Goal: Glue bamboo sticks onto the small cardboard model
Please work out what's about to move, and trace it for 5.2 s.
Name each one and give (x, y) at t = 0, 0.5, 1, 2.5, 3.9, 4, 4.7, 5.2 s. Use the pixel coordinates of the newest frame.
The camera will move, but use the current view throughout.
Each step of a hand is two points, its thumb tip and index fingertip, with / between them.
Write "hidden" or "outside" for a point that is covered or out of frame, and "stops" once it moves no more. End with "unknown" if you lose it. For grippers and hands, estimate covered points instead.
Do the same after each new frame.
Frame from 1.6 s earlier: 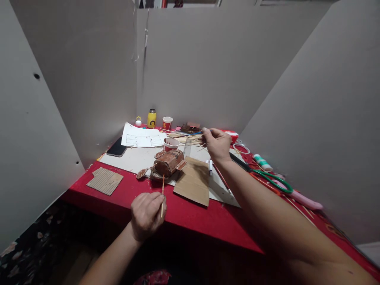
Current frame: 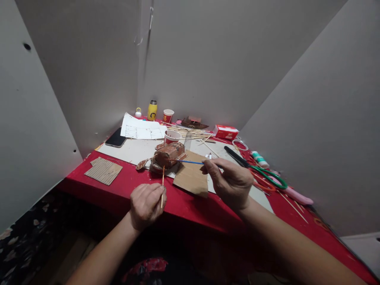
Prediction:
thin blue paintbrush: (195, 162) (190, 159) (187, 164) (198, 151) (200, 154) (194, 159) (187, 168) (173, 165)
bamboo stick with brown tip: (163, 187) (163, 187) (163, 187) (163, 185) (162, 186) (162, 186) (154, 189) (132, 136)
left hand: (162, 192)/(166, 190) (162, 192)/(166, 190) (162, 191)/(167, 190) (162, 191)/(166, 189) (162, 191)/(165, 189) (162, 191)/(165, 189) (154, 193)/(156, 192) (132, 137)/(131, 139)
right hand: (205, 164)/(202, 169) (197, 160)/(194, 167) (191, 165)/(190, 172) (207, 143)/(208, 151) (213, 145)/(211, 155) (209, 150)/(207, 161) (203, 173)/(199, 174) (182, 171)/(176, 171)

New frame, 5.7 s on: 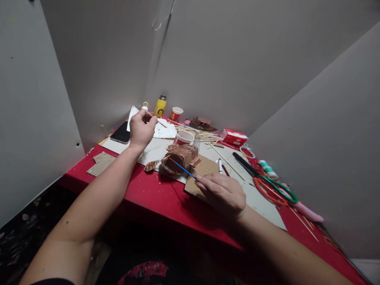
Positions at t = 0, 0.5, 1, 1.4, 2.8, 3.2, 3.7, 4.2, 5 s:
thin blue paintbrush: (186, 172) (189, 170) (199, 170) (193, 161) (199, 126) (193, 131) (202, 128) (210, 132) (213, 135)
right hand: (196, 182)/(190, 179) (198, 182)/(192, 180) (212, 179)/(205, 179) (203, 164)/(199, 167) (207, 114)/(210, 126) (195, 125)/(197, 133) (214, 118)/(215, 129) (226, 124)/(225, 132) (230, 130)/(231, 135)

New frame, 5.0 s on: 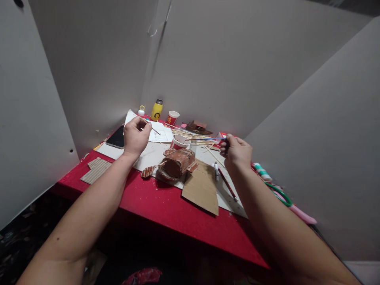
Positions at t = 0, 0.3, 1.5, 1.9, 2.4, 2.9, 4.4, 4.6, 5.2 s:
thin blue paintbrush: (209, 139) (205, 140) (199, 151) (194, 160) (191, 168) (184, 176) (222, 165) (220, 161) (223, 163)
right hand: (226, 135)/(227, 140) (220, 134)/(221, 140) (221, 137)/(219, 152) (210, 157)/(208, 164) (203, 171)/(201, 178) (196, 181)/(192, 185) (250, 158)/(242, 165) (239, 153)/(235, 161) (246, 157)/(240, 164)

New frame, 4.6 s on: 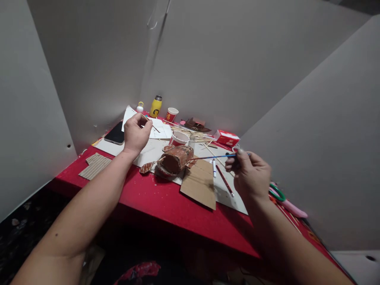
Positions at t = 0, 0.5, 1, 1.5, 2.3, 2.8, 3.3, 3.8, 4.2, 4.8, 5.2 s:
thin blue paintbrush: (218, 157) (221, 159) (220, 169) (219, 174) (220, 175) (218, 157) (214, 156) (215, 155) (219, 152) (218, 155) (223, 153)
right hand: (237, 149)/(232, 157) (244, 153)/(238, 160) (245, 169)/(239, 169) (239, 179)/(237, 175) (242, 182)/(237, 176) (237, 147)/(234, 156) (229, 142)/(229, 152) (230, 142)/(230, 152) (237, 141)/(236, 152) (238, 143)/(235, 154) (246, 143)/(242, 154)

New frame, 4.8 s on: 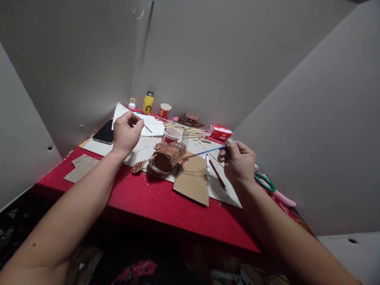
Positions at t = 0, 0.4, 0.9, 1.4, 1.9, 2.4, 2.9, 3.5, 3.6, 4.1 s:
thin blue paintbrush: (210, 150) (214, 149) (213, 152) (210, 156) (211, 130) (182, 130) (187, 127) (201, 133) (202, 132) (197, 134)
left hand: (142, 121)/(141, 125) (142, 121)/(141, 126) (143, 121)/(141, 126) (142, 121)/(141, 125) (139, 116)/(136, 120) (134, 112)/(132, 117) stops
right hand: (228, 138)/(226, 149) (236, 137)/(232, 149) (235, 140)/(232, 151) (232, 143)/(229, 155) (236, 117)/(230, 132) (182, 119)/(187, 130) (200, 112)/(202, 125) (219, 120)/(219, 132) (221, 120)/(221, 131) (214, 129)/(214, 136)

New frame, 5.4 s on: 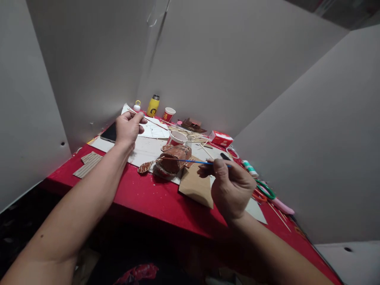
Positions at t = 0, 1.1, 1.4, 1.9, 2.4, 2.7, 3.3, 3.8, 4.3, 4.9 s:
thin blue paintbrush: (198, 162) (185, 173) (188, 171) (189, 164) (182, 156) (179, 157) (171, 165) (173, 170) (167, 175) (167, 174)
right hand: (214, 161)/(208, 163) (199, 181)/(192, 180) (202, 179)/(194, 178) (201, 167)/(196, 169) (196, 154)/(193, 157) (192, 156)/(188, 159) (183, 171)/(177, 173) (184, 180)/(178, 180) (179, 184)/(174, 184) (179, 184)/(173, 184)

